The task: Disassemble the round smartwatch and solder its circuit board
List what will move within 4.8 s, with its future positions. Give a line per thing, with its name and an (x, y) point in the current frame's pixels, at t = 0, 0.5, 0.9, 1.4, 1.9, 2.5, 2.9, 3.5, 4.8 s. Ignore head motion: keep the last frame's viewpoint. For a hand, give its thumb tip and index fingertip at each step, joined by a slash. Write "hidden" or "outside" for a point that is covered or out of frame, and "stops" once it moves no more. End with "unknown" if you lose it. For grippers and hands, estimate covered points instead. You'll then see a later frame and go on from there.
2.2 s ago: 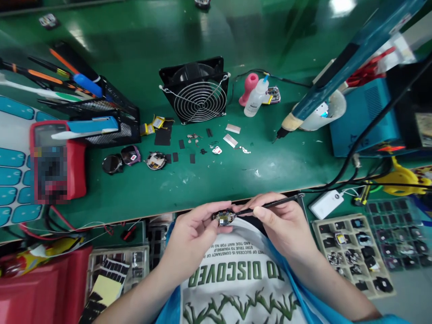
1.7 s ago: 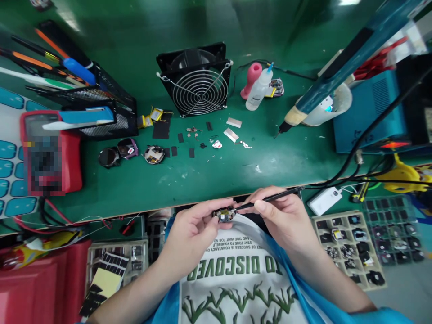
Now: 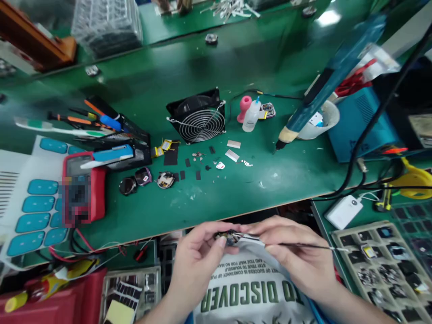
round smartwatch body with circuit board: (227, 238) (228, 240) (230, 238) (229, 237) (228, 243) (230, 240) (228, 233) (219, 208) (220, 207)
black tweezers: (287, 244) (298, 262) (303, 262) (304, 258) (308, 279) (313, 273) (295, 252) (269, 199) (242, 184)
left hand: (229, 235)/(233, 229) (227, 239)/(231, 231) (228, 240)/(230, 231) (231, 238)/(233, 232) (230, 244)/(230, 238) (232, 241)/(226, 235) (230, 232)/(229, 222) (214, 217)/(213, 210) (218, 214)/(222, 207)
right hand: (268, 248)/(262, 244) (266, 261)/(261, 261) (269, 262)/(267, 261) (270, 260)/(267, 259) (270, 273)/(261, 273) (278, 268)/(270, 265) (265, 245)/(257, 244) (246, 202)/(245, 201) (224, 194)/(227, 194)

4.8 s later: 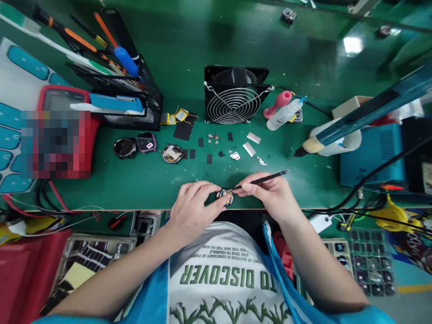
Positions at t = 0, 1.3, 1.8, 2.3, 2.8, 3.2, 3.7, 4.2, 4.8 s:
round smartwatch body with circuit board: (225, 196) (226, 196) (226, 196) (226, 196) (227, 197) (226, 195) (225, 196) (251, 242) (253, 245)
black tweezers: (262, 180) (269, 184) (269, 185) (268, 184) (267, 182) (267, 181) (278, 180) (280, 183) (280, 183)
left hand: (222, 203)/(228, 197) (221, 203)/(230, 197) (221, 205)/(230, 199) (221, 204)/(229, 199) (221, 203)/(229, 198) (221, 204)/(230, 196) (222, 197)/(224, 187) (238, 245)/(247, 242) (239, 250)/(248, 244)
right hand: (241, 186)/(241, 186) (250, 191)/(243, 188) (251, 191)/(245, 188) (251, 189)/(247, 187) (248, 187)/(244, 186) (250, 187)/(245, 185) (269, 176)/(278, 182) (267, 255)/(258, 246) (277, 273)/(261, 252)

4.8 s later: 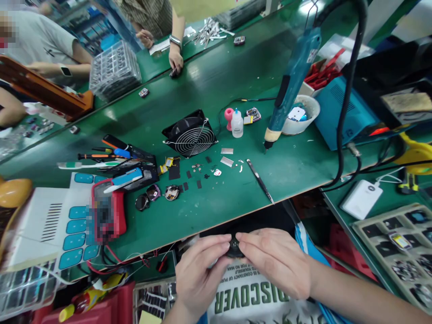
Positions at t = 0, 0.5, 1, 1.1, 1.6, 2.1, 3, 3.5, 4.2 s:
round smartwatch body with circuit board: (234, 247) (232, 246) (230, 245) (231, 246) (234, 241) (212, 212) (208, 217) stops
black tweezers: (260, 181) (260, 181) (260, 181) (260, 181) (260, 181) (257, 175) (257, 173) (260, 171) (264, 175)
left hand: (227, 255)/(229, 247) (229, 249)/(232, 245) (224, 251)/(224, 245) (223, 250)/(224, 246) (229, 242)/(232, 241) (212, 203)/(212, 202) (213, 222)/(203, 226) (211, 222)/(209, 208) (215, 221)/(206, 203)
right hand: (253, 266)/(238, 251) (242, 249)/(234, 246) (258, 273)/(232, 259) (255, 268)/(234, 257) (240, 246)/(235, 248) (251, 180)/(261, 183) (227, 222)/(220, 227) (253, 177)/(261, 170) (256, 182)/(259, 173)

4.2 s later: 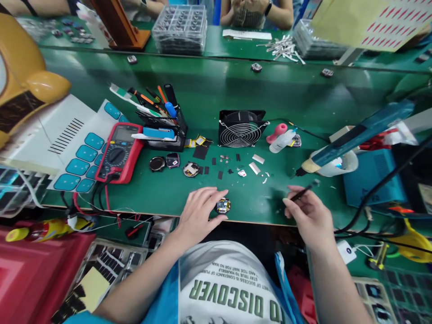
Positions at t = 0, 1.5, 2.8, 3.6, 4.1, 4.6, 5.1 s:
black tweezers: (299, 194) (252, 210) (290, 192) (295, 199) stops
round smartwatch screen half: (191, 169) (191, 169) (191, 169) (188, 166) (240, 213) (251, 232) (247, 237)
left hand: (223, 214)/(226, 193) (217, 210)/(221, 210) (219, 218)/(223, 202) (194, 167)/(196, 169) (233, 206)/(234, 212) (234, 228)/(239, 234) (238, 232)/(239, 236)
right hand: (284, 198)/(286, 191) (233, 212)/(228, 216) (282, 197)/(294, 210) (238, 208)/(241, 217) (229, 219)/(230, 200) (265, 241)/(254, 241) (251, 234)/(239, 228)

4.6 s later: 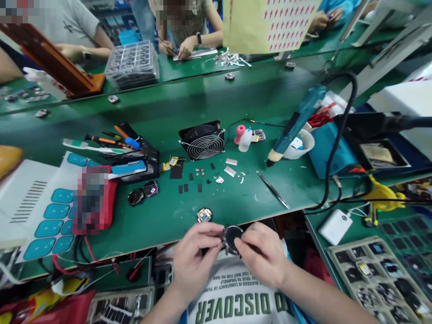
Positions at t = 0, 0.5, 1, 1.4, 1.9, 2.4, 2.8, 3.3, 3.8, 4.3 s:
round smartwatch body with circuit board: (205, 215) (205, 215) (205, 216) (214, 224) (215, 221) (218, 223) (221, 226) (221, 230) stops
round smartwatch screen half: (233, 238) (234, 244) (240, 224) (236, 230) (237, 234) (239, 236) (246, 233) (253, 228) (252, 227) (247, 232)
left hand: (217, 241)/(219, 246) (223, 242)/(223, 246) (206, 216)/(203, 209) (218, 225)/(216, 220) (221, 222)/(216, 216) (223, 223)/(215, 221) (220, 226)/(219, 213) (215, 231)/(220, 217) (220, 230)/(221, 220) (224, 230)/(224, 223)
right hand: (243, 245)/(232, 248) (232, 241)/(221, 239) (226, 228)/(227, 231) (220, 234)/(223, 233) (223, 242)/(223, 240) (225, 242)/(224, 239) (231, 239)/(233, 237) (241, 232)/(242, 232) (239, 230)/(242, 230) (234, 236)/(237, 234)

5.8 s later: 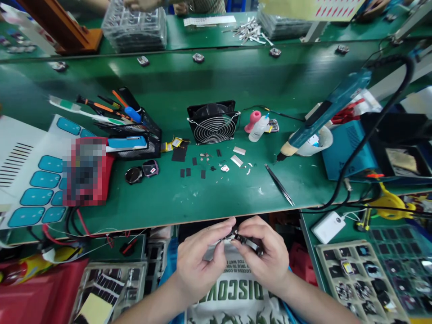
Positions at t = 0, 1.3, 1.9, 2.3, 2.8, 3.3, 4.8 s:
round smartwatch body with circuit board: (225, 237) (224, 235) (220, 229) (214, 224) (225, 225) (225, 205) (237, 240)
round smartwatch screen half: (250, 243) (248, 241) (243, 234) (224, 234) (228, 231) (228, 208) (255, 250)
left hand: (220, 242)/(234, 230) (221, 240)/(232, 230) (219, 232)/(229, 223) (219, 216)/(219, 216) (217, 221)/(222, 216) (226, 208)/(214, 193) (247, 258)/(239, 229)
right hand: (235, 238)/(239, 238) (233, 236)/(237, 237) (230, 228)/(234, 232) (226, 248)/(222, 225) (223, 235)/(217, 216) (219, 219)/(227, 206) (243, 257)/(243, 242)

